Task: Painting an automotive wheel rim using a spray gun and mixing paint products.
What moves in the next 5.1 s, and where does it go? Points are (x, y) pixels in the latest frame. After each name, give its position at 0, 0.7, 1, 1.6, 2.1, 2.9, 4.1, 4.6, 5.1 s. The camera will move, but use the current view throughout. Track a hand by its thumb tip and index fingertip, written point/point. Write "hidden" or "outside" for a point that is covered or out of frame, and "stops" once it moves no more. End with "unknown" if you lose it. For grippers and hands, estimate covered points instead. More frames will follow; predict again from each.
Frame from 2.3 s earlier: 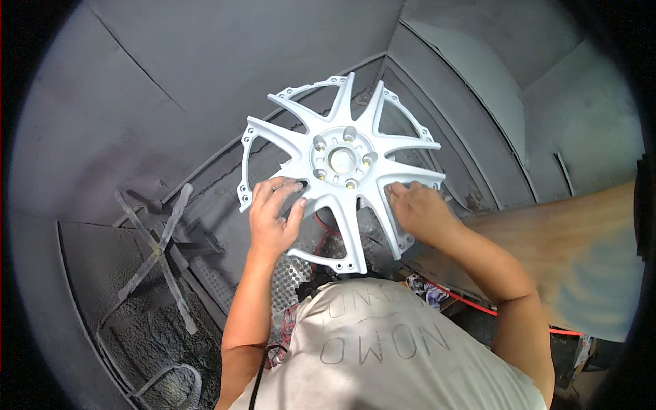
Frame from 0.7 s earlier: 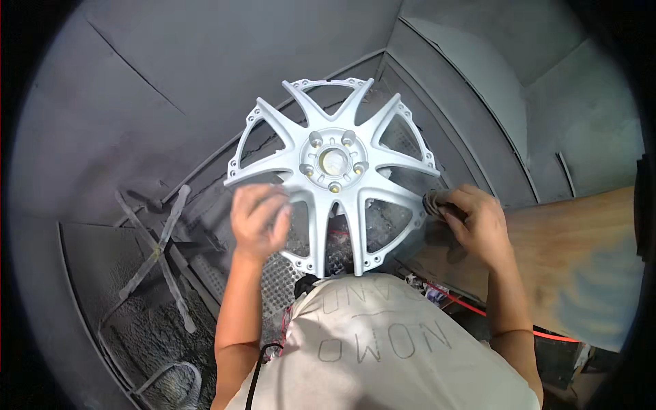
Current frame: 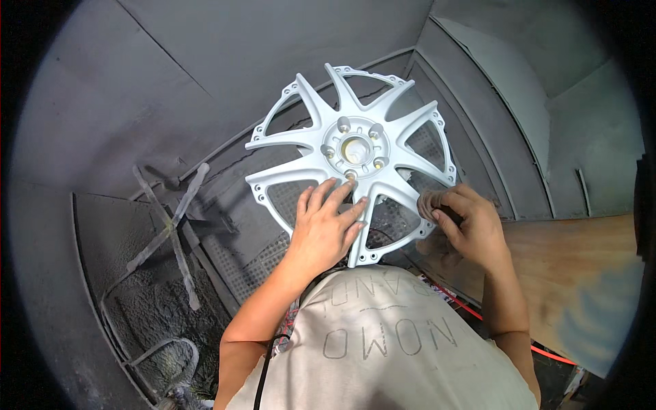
white spoked wheel rim: (355, 151) (355, 151) (354, 149) (353, 151) (354, 150) (355, 152) (350, 169) (349, 167) (349, 177)
gray-brown wiping cloth: (430, 207) (407, 188) (411, 194) (383, 180) (403, 187) (407, 195) (404, 209) (402, 211) (425, 220)
left hand: (360, 229)/(362, 202) (345, 227)/(343, 205) (347, 228)/(345, 206) (337, 231)/(338, 220) (341, 233)/(340, 223) (335, 230)/(334, 219) (368, 251)/(360, 235) (368, 247)/(360, 231) (354, 249)/(339, 233)
right hand: (440, 213)/(440, 202) (415, 200)/(401, 182) (413, 201)/(401, 179) (404, 201)/(388, 181) (413, 201)/(399, 183) (414, 210)/(400, 189) (403, 210)/(396, 203) (392, 201)/(386, 196) (426, 225)/(423, 222)

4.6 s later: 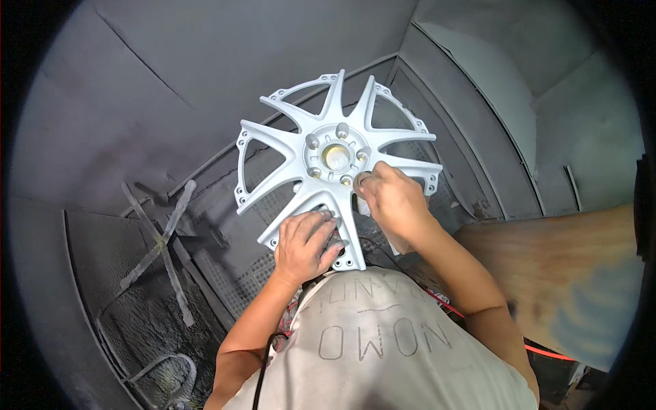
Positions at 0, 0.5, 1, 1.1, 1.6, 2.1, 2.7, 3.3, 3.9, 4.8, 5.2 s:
white spoked wheel rim: (336, 157) (342, 185) (341, 182) (341, 176) (345, 163) (351, 140) (337, 132) (343, 125) (477, 275) (514, 330) (514, 330)
gray-brown wiping cloth: (379, 210) (402, 226) (387, 218) (393, 210) (406, 202) (414, 239) (433, 179) (429, 184) (414, 313) (485, 316) (490, 303)
left hand: (337, 246)/(332, 223) (322, 244)/(310, 219) (357, 248)/(336, 217) (358, 247)/(337, 214) (353, 244)/(326, 202) (360, 232)/(343, 183) (357, 255)/(354, 220) (352, 247)/(350, 215) (349, 243)/(347, 205) (436, 352)/(436, 341) (412, 355)/(409, 346)
right hand: (371, 196)/(367, 191) (403, 233)/(400, 228) (359, 204)/(357, 201) (356, 189)/(355, 186) (352, 190)/(352, 188) (411, 247)/(410, 239) (372, 180)/(373, 160) (382, 177)/(376, 166) (407, 317)/(411, 311) (502, 308)/(497, 305) (509, 291)/(503, 287)

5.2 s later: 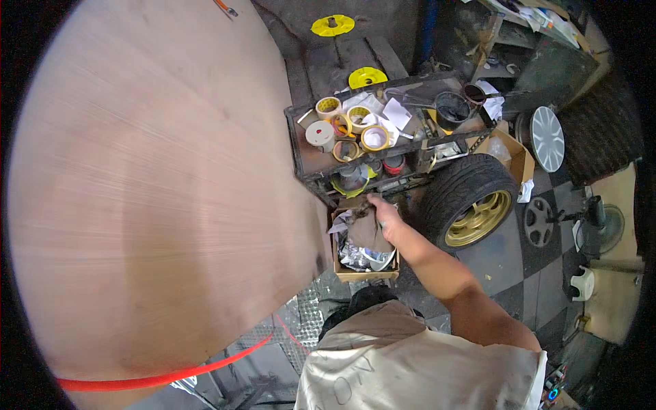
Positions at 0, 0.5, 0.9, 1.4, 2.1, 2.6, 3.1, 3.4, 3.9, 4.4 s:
gray-brown wiping cloth: (367, 229) (371, 276) (377, 255) (381, 283) (397, 136) (404, 123) (404, 123) (404, 123) hidden hidden
small paintbrush: hidden hidden hidden hidden hidden hidden hidden (378, 104) (365, 325) (279, 332)
left hand: (323, 352)/(318, 345) (319, 359)/(316, 354) (316, 361)/(314, 358) (314, 368)/(313, 366) (305, 349)/(306, 349) (361, 352)/(360, 353) (376, 360)/(374, 362) (362, 353)/(359, 353) (367, 370)/(358, 364) (362, 371)/(357, 365)
right hand: (370, 195)/(363, 198) (363, 246)/(361, 249) (374, 224)/(369, 230) (374, 253)/(373, 259) (387, 134)/(395, 126) (392, 100)/(392, 98) (400, 92)/(400, 92) (377, 101)/(372, 102) (365, 328)/(369, 326) (374, 299)/(376, 293)

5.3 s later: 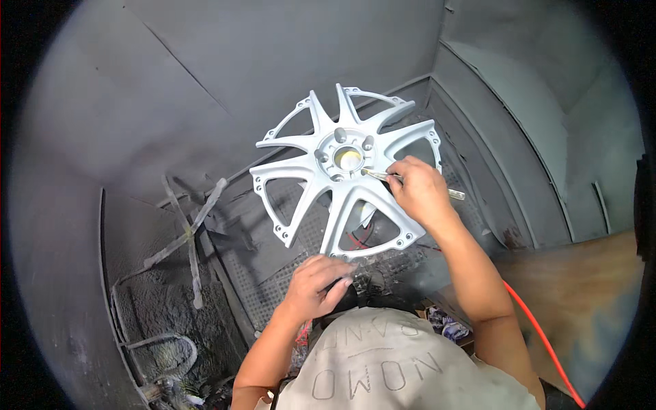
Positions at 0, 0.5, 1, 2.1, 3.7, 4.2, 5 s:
left hand: (348, 281)/(352, 269) (367, 256)/(371, 244) (371, 261)/(373, 247) (373, 260)/(375, 247) (338, 256)/(338, 244) (337, 255)/(338, 243) (329, 251)/(329, 242)

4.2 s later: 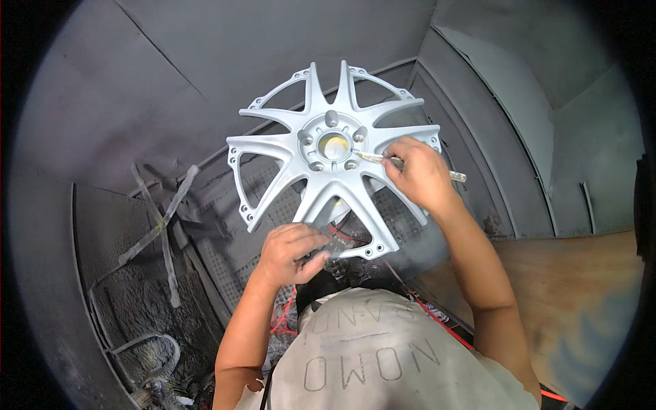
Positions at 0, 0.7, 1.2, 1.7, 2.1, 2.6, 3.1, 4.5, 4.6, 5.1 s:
white spoked wheel rim: (334, 148) (334, 148) (323, 164) (316, 167) (313, 168) (312, 169) (312, 169) (300, 175) (295, 179) (290, 180)
small paintbrush: (411, 166) (404, 182) (413, 174) (394, 183) (391, 186) (387, 195) (388, 189) (395, 192) (386, 192) (369, 192)
left hand: (325, 253)/(325, 241) (316, 249)/(315, 239) (321, 261)/(320, 253) (315, 267)/(314, 258) (311, 266)/(309, 258) (310, 266)/(308, 258) (310, 266)/(309, 259) (270, 255)/(268, 249) (269, 259)/(266, 252) (282, 270)/(278, 261)
right hand: (387, 163)/(390, 157) (384, 173)/(386, 167) (391, 166)/(393, 159) (373, 182)/(377, 174) (369, 187)/(371, 180) (365, 192)/(367, 185) (365, 187)/(369, 180) (370, 192)/(374, 183) (363, 187)/(368, 179) (349, 190)/(352, 183)

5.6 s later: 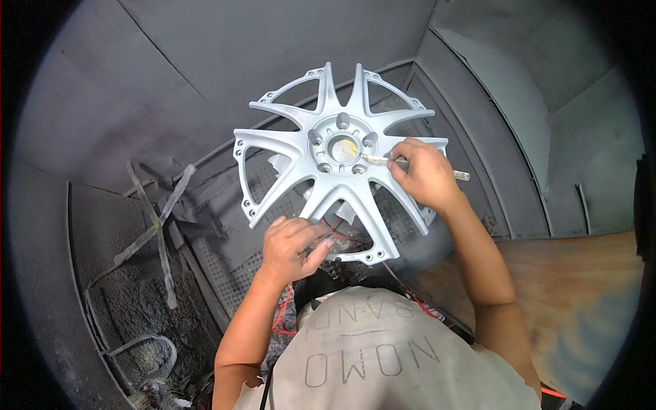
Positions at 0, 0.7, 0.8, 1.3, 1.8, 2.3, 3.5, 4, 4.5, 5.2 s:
white spoked wheel rim: (343, 150) (340, 150) (341, 150) (330, 158) (329, 161) (329, 161) (330, 158) (331, 157) (331, 156) (325, 158)
small paintbrush: (414, 167) (411, 169) (411, 172) (419, 180) (403, 177) (401, 183) (400, 175) (402, 178) (398, 182) (389, 194)
left hand: (327, 243)/(322, 231) (322, 240)/(316, 231) (320, 240)/(314, 231) (283, 223)/(280, 216) (326, 253)/(322, 245) (325, 250)/(321, 242) (322, 249)/(320, 241) (324, 248)/(321, 241) (320, 248)/(319, 241) (295, 241)/(294, 230)
right hand: (394, 168)/(396, 163) (391, 170)/(394, 165) (391, 172)/(393, 166) (398, 178)/(402, 172) (384, 177)/(384, 171) (381, 180)/(381, 174) (382, 178)/(382, 170) (383, 181)/(385, 175) (378, 183)/(379, 178) (371, 197)/(372, 191)

